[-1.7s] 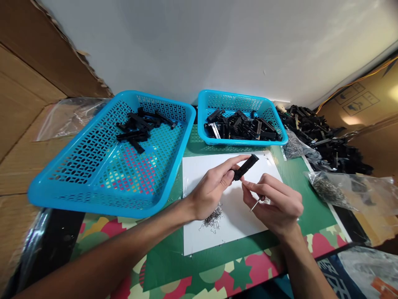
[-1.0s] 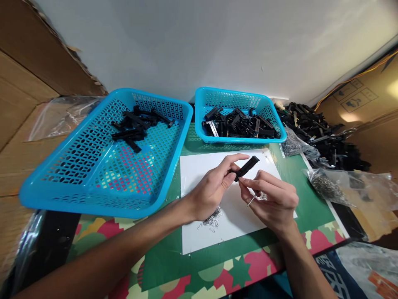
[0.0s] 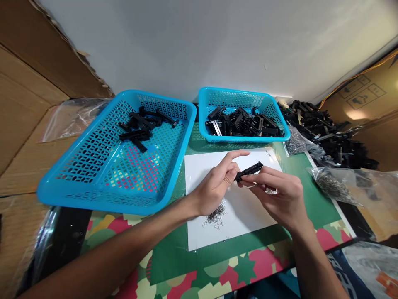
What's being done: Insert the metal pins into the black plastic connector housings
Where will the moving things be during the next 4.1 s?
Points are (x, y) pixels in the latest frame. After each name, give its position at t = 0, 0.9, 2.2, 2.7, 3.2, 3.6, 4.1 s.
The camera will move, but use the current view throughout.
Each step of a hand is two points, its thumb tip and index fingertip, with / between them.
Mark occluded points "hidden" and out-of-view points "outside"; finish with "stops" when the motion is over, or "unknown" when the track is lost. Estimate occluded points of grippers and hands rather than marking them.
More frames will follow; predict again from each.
black plastic connector housing: (249, 171) (243, 175) (244, 173) (242, 175) (245, 171) (243, 173) (241, 174)
thin metal pick tool: (252, 186) hidden hidden hidden hidden (265, 152) (256, 155)
left hand: (241, 168)/(250, 154) (241, 179)/(245, 175) (241, 179)/(244, 180) (239, 178)/(242, 182) (241, 179)/(240, 179) (241, 179)/(242, 179) (241, 179)/(243, 180)
right hand: (249, 180)/(241, 181) (251, 175)/(243, 173) (246, 181)/(252, 187) (246, 181)/(250, 187) (254, 172)/(244, 172) (249, 161)/(251, 167) (242, 164)/(245, 170)

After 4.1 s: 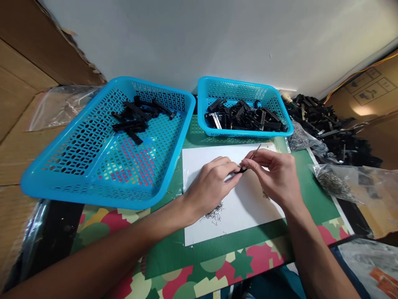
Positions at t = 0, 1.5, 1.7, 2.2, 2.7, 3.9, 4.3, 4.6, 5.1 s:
black plastic connector housing: (241, 169) (241, 172) (243, 171) (241, 171) (236, 157) (234, 153) (242, 154) (247, 161) (251, 165)
thin metal pick tool: (257, 150) (261, 167) (258, 163) (252, 166) (259, 159) (251, 181) (264, 182) (263, 188) (262, 193)
left hand: (240, 175)/(242, 176) (240, 176)/(244, 175) (239, 177)/(244, 174) (239, 178)/(245, 173) (238, 167)/(246, 164) (233, 157)/(238, 158) (241, 170)/(242, 160) (242, 177)/(246, 170) (240, 180)/(248, 176)
right hand: (242, 159)/(245, 166) (249, 170)/(248, 173) (250, 165)/(248, 167) (245, 168)/(242, 172) (249, 160)/(249, 164) (247, 169)/(245, 174) (254, 171)/(252, 175) (256, 179)/(254, 185) (263, 182)/(256, 188)

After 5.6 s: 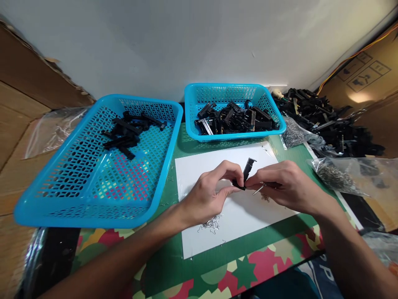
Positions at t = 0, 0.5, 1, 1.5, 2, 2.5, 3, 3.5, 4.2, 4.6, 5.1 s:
black plastic connector housing: (247, 173) (240, 170) (240, 172) (237, 172) (232, 173) (235, 172) (231, 157) (233, 156) (248, 167) (241, 164) (242, 166)
thin metal pick tool: (259, 189) (255, 179) (256, 164) (258, 150) (247, 153) (269, 175) (287, 194) (281, 206) hidden hidden hidden
left hand: (237, 187)/(241, 180) (239, 175)/(232, 165) (233, 175)/(238, 171) (232, 177)/(239, 173) (232, 177)/(240, 175) (232, 174)/(237, 171) (231, 168)/(228, 163) (232, 167)/(230, 162) (242, 187)/(250, 182) (238, 181)/(245, 180) (242, 183)/(246, 181)
right hand: (258, 181)/(245, 191) (246, 174)/(241, 179) (245, 174)/(238, 172) (246, 161)/(245, 162) (235, 164)/(238, 167) (251, 162)/(247, 163) (292, 195)/(293, 198) (287, 203)/(286, 207) (258, 183)/(259, 191) (256, 180)/(252, 183) (253, 180)/(252, 185)

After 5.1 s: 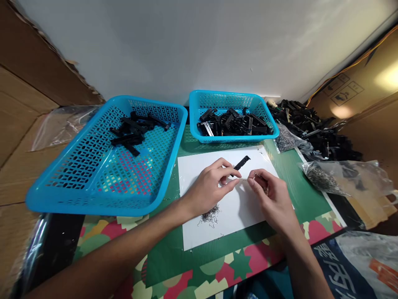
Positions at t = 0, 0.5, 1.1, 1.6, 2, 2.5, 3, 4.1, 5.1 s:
black plastic connector housing: (240, 164) (243, 170) (243, 175) (242, 181) (246, 182) (248, 179) (237, 176) stops
left hand: (239, 180)/(243, 179) (243, 184)/(246, 184) (242, 187)/(242, 192) (242, 192)/(242, 195) (242, 189)/(240, 196) (242, 188)/(244, 183) (242, 184)/(242, 180) (240, 185)/(244, 187) (238, 181)/(242, 183)
right hand: (250, 178)/(249, 183) (249, 178)/(250, 186) (244, 180)/(243, 185) (251, 183)/(249, 187) (259, 178)/(258, 182) (263, 172)/(262, 176) (250, 174)/(250, 178) (260, 168)/(252, 168) (250, 163)/(250, 168)

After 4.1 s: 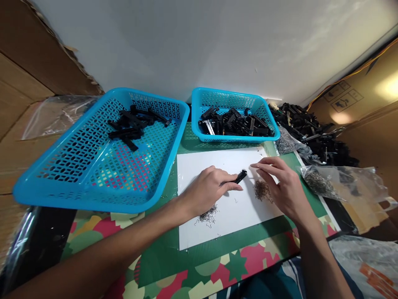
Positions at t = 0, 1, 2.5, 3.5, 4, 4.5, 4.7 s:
black plastic connector housing: (238, 178) (239, 175) hidden (239, 159) (235, 162) (231, 168) (231, 167)
left hand: (240, 186)/(244, 188) (237, 181)/(242, 183) (220, 175)/(232, 171) (233, 162)/(234, 156) (235, 165)/(235, 163) (238, 168)/(238, 163) (237, 166)/(234, 168)
right hand: (260, 169)/(252, 169) (251, 164)/(250, 170) (144, 125)/(146, 120) (248, 164)/(245, 173) (286, 178)/(283, 183) (274, 190)/(275, 193) (276, 187)/(279, 193)

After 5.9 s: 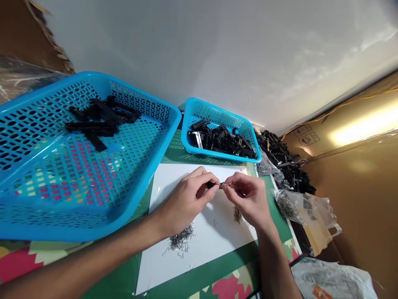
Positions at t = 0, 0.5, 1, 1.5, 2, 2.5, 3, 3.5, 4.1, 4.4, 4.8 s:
black plastic connector housing: (213, 184) (215, 185) (214, 187) (212, 185) (217, 190) (214, 193) (219, 192) (216, 193) (222, 191) stops
left hand: (220, 185)/(220, 193) (222, 188)/(222, 191) (222, 190)/(223, 194) (222, 189)/(221, 193) (223, 190)/(227, 187) (223, 192)/(222, 199) (223, 192)/(222, 196) (223, 194)/(221, 196) (224, 196)/(224, 194) (224, 199)/(224, 195) (225, 201)/(225, 197)
right hand: (222, 186)/(224, 192) (224, 188)/(228, 193) (224, 188)/(224, 192) (224, 187)/(225, 193) (231, 184)/(233, 190) (223, 190)/(225, 196) (223, 188)/(224, 194) (232, 186)/(234, 194) (231, 188)/(236, 196) stops

